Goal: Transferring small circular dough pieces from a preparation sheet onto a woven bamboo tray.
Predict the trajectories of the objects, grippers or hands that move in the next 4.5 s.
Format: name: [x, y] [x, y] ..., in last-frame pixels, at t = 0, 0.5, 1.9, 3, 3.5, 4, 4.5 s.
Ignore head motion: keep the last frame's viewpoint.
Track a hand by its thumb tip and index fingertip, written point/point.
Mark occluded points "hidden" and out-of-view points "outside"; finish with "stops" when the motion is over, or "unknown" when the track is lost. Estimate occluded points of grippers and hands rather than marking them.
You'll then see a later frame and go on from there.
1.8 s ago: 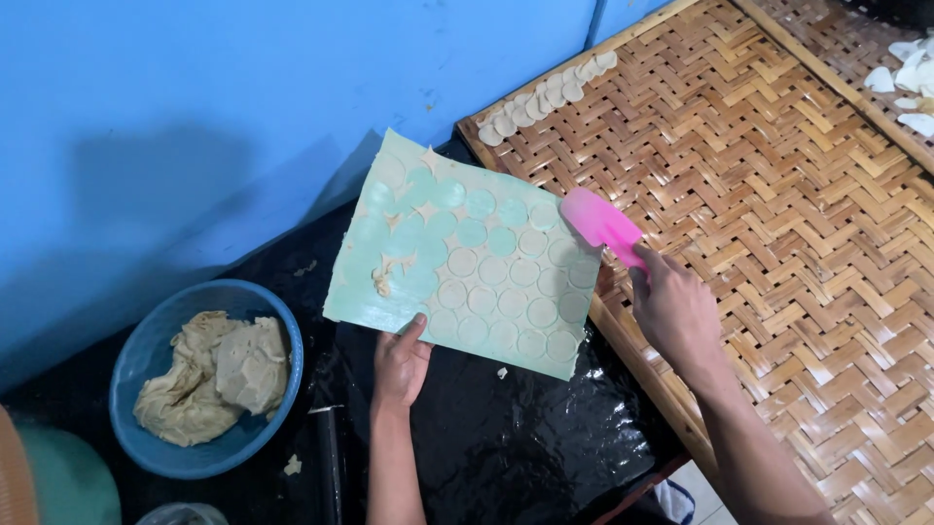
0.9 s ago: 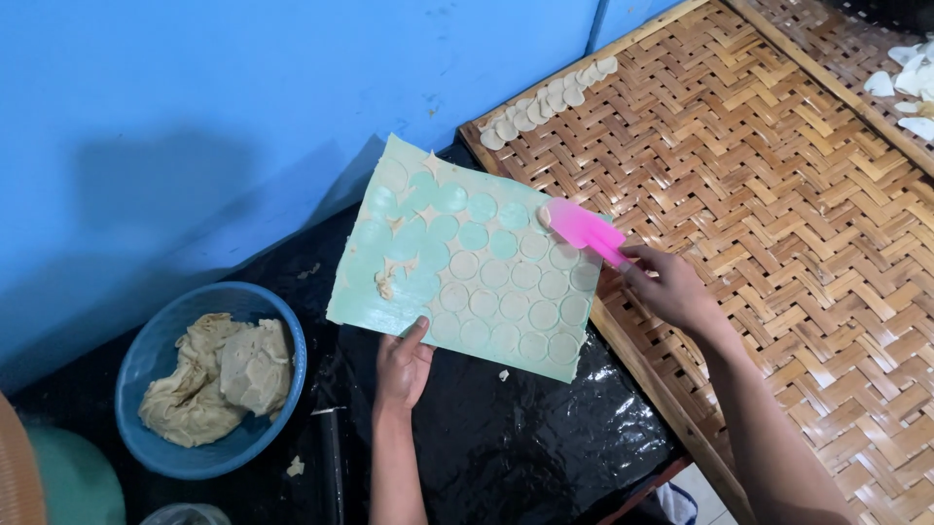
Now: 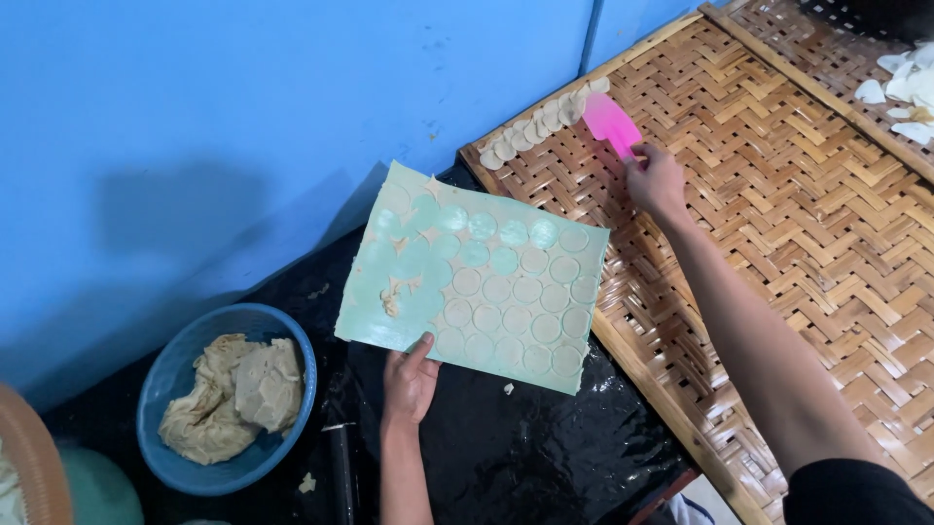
pink spatula: [613, 125] [612, 120] [612, 257] [574, 257] [566, 252] stops
small round dough piece: [534, 261] [533, 260] [532, 247] [520, 236] [523, 237] stops
small round dough piece: [527, 289] [526, 287] [531, 278] [523, 264] stops
left hand: [431, 336]/[422, 304] [430, 334]/[424, 305] [441, 343]/[453, 324] stops
right hand: [629, 159]/[633, 149] [628, 150]/[630, 140] [641, 316]/[646, 289] [600, 300]/[604, 278] [598, 296]/[597, 275] [592, 294]/[592, 273] [591, 297]/[597, 283]

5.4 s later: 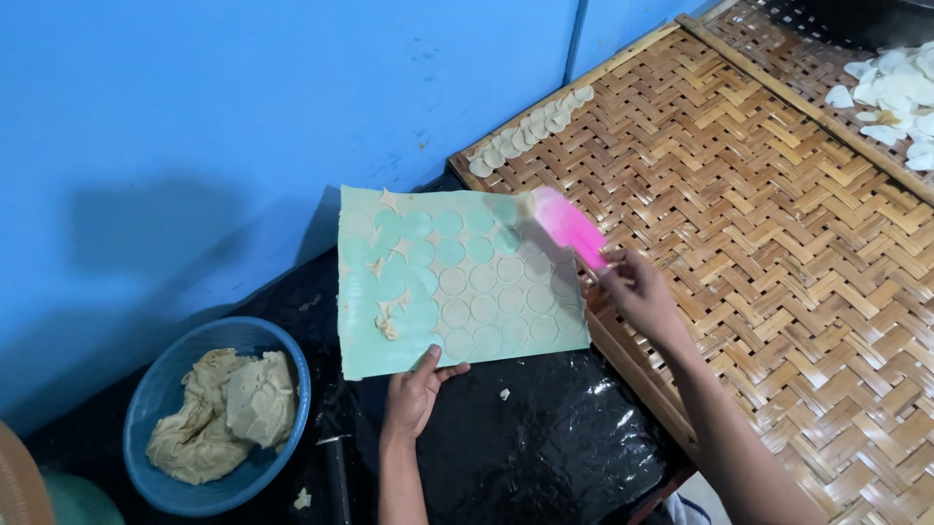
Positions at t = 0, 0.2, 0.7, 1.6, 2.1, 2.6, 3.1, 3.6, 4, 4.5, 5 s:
pink spatula: [571, 227] [602, 173] [603, 121] [600, 109] [561, 225] [557, 274] [553, 276] stops
small round dough piece: [525, 206] [563, 149] [570, 102] [569, 109] stops
right hand: [600, 272]/[596, 266] [625, 212]/[626, 207] [618, 153]/[623, 151] [622, 157]/[623, 127] [597, 268]/[598, 249] [589, 316]/[598, 297] [587, 311]/[591, 296] [584, 315]/[583, 302] [589, 309]/[595, 297] [584, 317]/[582, 302] [592, 313]/[583, 313]

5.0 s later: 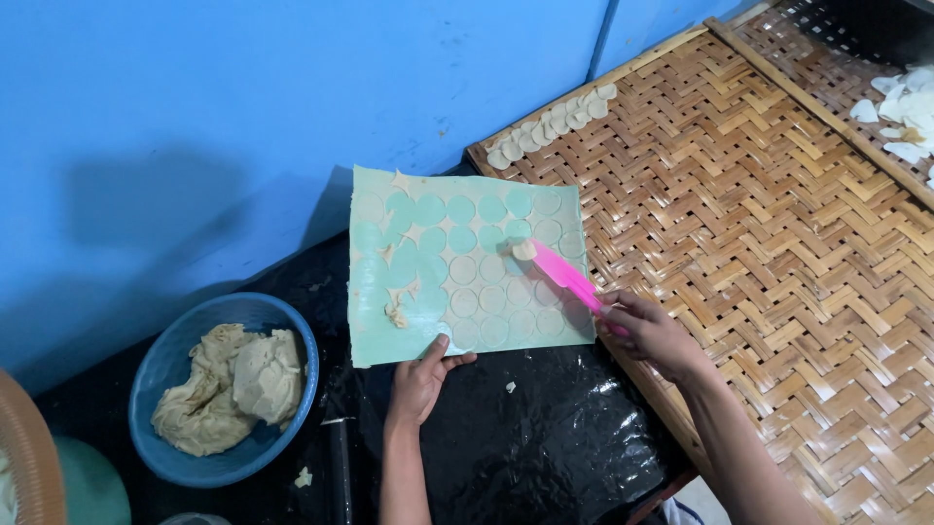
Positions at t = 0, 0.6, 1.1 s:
pink spatula: [565, 274] [604, 199] [643, 115]
small round dough piece: [524, 251] [565, 176] [613, 90]
right hand: [605, 313]/[596, 313] [634, 245]/[628, 241] [655, 147]/[659, 140]

